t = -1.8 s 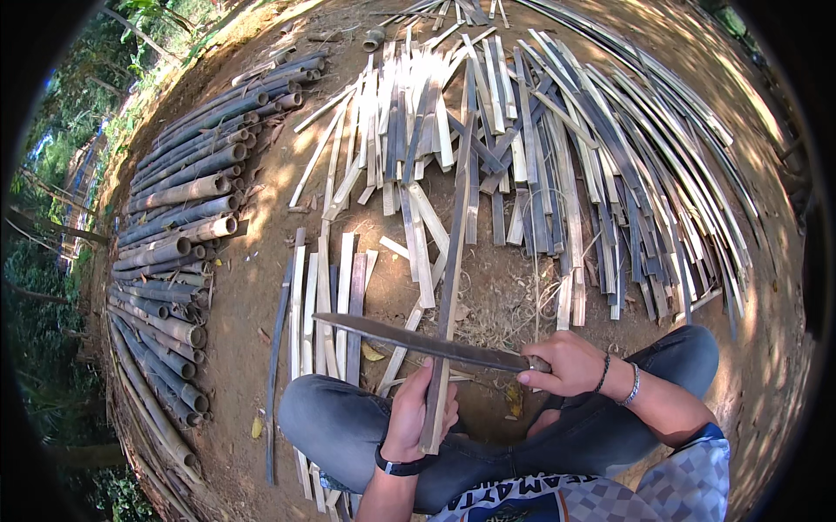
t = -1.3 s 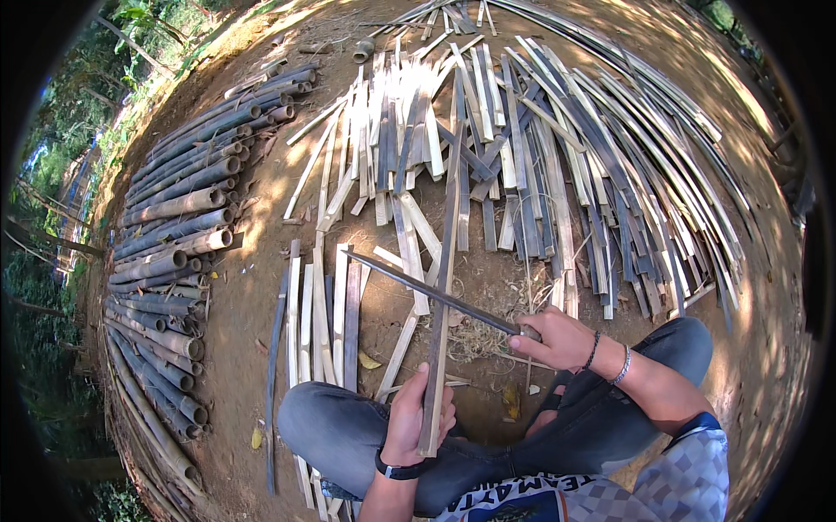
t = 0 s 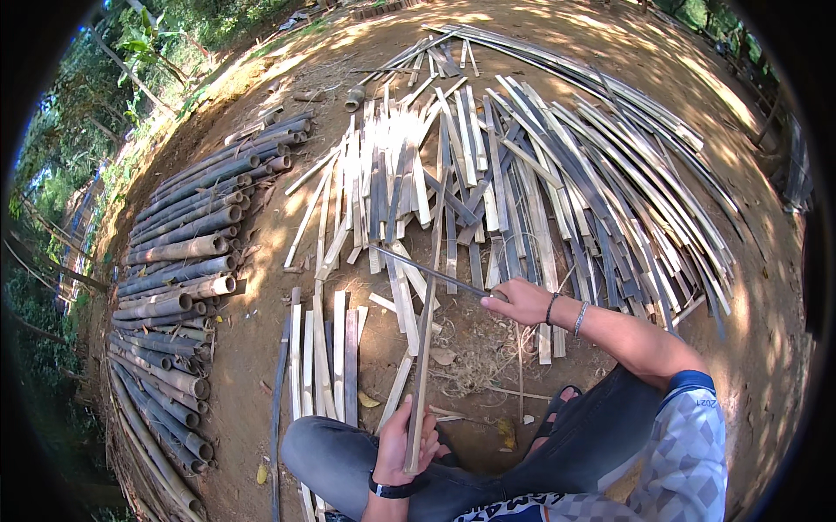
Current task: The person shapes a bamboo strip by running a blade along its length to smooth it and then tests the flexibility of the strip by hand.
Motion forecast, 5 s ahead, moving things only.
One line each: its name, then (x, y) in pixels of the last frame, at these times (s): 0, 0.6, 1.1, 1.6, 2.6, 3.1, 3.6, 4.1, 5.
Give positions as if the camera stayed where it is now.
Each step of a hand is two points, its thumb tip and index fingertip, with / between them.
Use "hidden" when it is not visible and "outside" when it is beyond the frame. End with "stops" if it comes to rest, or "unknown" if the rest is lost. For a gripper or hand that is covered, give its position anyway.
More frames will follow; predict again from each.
long dark machete: (444, 278) (440, 272) (439, 264) (458, 250) (426, 379) (441, 325) (443, 329) (458, 264) (463, 250)
left hand: (406, 397)/(425, 413) (404, 396)/(419, 415) (405, 395)/(420, 414) (411, 396)/(427, 416) (423, 394)/(443, 410) (422, 395)/(440, 413) (419, 400)/(434, 419) stops
right hand: (482, 303)/(505, 310) (484, 298)/(509, 305) (485, 289)/(512, 298) (485, 271)/(509, 283) (498, 410)/(513, 399) (501, 366)/(519, 368) (502, 346)/(523, 350) (498, 305)/(520, 322) (489, 280)/(511, 301)

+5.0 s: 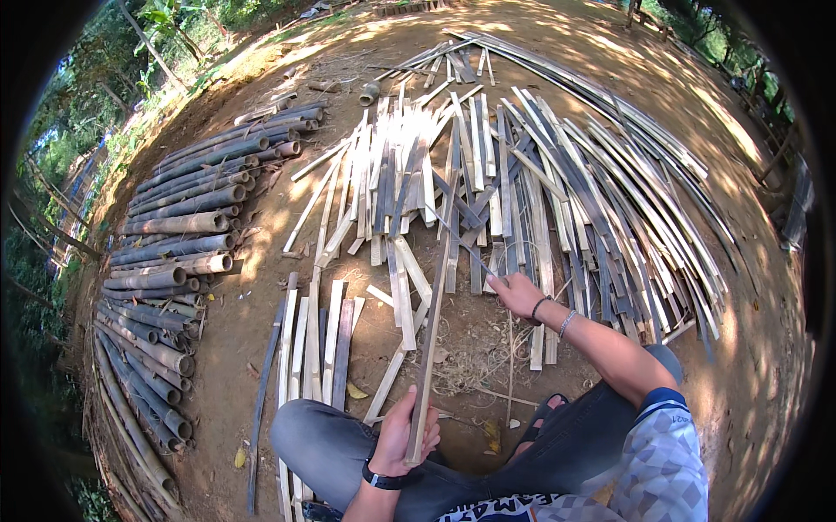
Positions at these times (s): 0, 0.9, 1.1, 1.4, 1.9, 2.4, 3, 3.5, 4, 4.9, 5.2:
long dark machete: (466, 248) (428, 362) (408, 428) (409, 421) (402, 437) (399, 463) (398, 465) (408, 403) (402, 431) (402, 415) (407, 410)
long bamboo strip with one dark face: (440, 281) (448, 293) (450, 291) (447, 293) (444, 303) (446, 304) (443, 303) stops
left hand: (409, 388)/(424, 408) (430, 389)/(446, 399) (427, 392)/(446, 397) (429, 389)/(449, 396) (425, 383)/(445, 396) (427, 384)/(444, 401) (423, 383)/(438, 402) (420, 386)/(434, 406) (419, 386)/(436, 404) (412, 392)/(433, 413) (409, 392)/(431, 411)
right hand: (489, 279)/(508, 302) (495, 406)/(515, 403) (498, 443)/(509, 424) (494, 452)/(510, 436) (495, 462)/(509, 440) (498, 471)/(508, 448) (501, 476)/(507, 450) (495, 454)/(512, 433) (493, 444)/(509, 425) (488, 433)/(507, 416) (489, 427)/(508, 413)

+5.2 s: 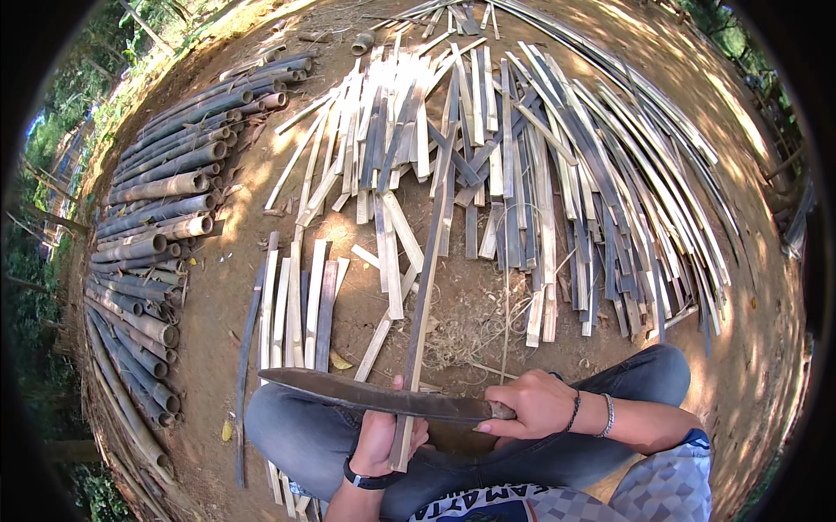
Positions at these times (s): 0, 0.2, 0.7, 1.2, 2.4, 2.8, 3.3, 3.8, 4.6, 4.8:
long dark machete: (389, 399) (404, 343) (399, 343) (410, 325) (380, 432) (378, 439) (396, 361) (391, 398) (402, 334) (401, 335)
right hand: (479, 425)/(501, 405) (478, 401)/(499, 391) (477, 384)/(498, 381) (481, 384)/(503, 383) (481, 448)/(497, 423) (480, 452)/(495, 429) (481, 426)/(502, 412) (482, 434)/(501, 417) (480, 379)/(499, 375) (482, 382)/(502, 377)

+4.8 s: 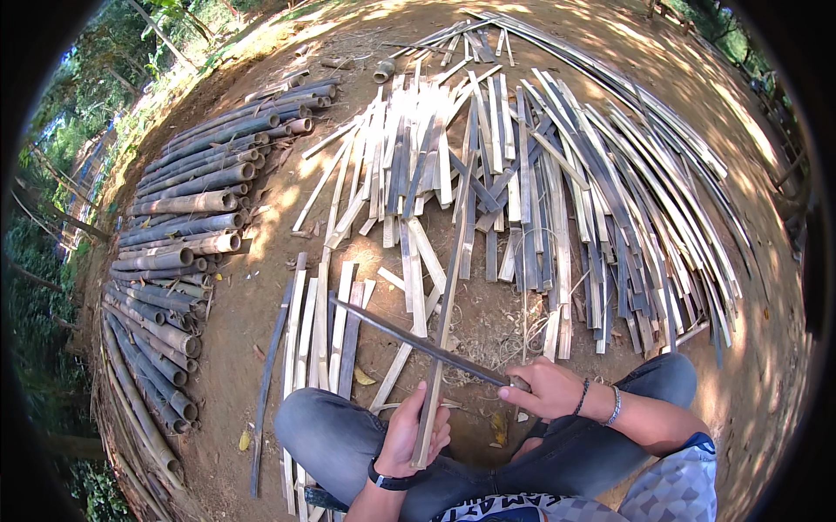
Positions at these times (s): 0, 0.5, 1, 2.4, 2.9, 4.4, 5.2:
long dark machete: (428, 347) (448, 303) (430, 329) (419, 306) (437, 262) (407, 370) (394, 380)
long bamboo strip with one dark face: (451, 279) (459, 276) (456, 272) (452, 278) (454, 279) (446, 293) (441, 295)
left hand: (420, 384)/(440, 404) (423, 382)/(438, 405) (425, 385)/(439, 408) (406, 391)/(421, 414) (407, 394)/(421, 418) (408, 394)/(422, 413) (403, 395)/(418, 405)
right hand: (502, 390)/(520, 388) (502, 353)/(525, 358) (501, 355)/(526, 357) (483, 324)/(508, 325) (488, 288)/(514, 298) (475, 399)/(498, 392) (469, 432)/(488, 417)

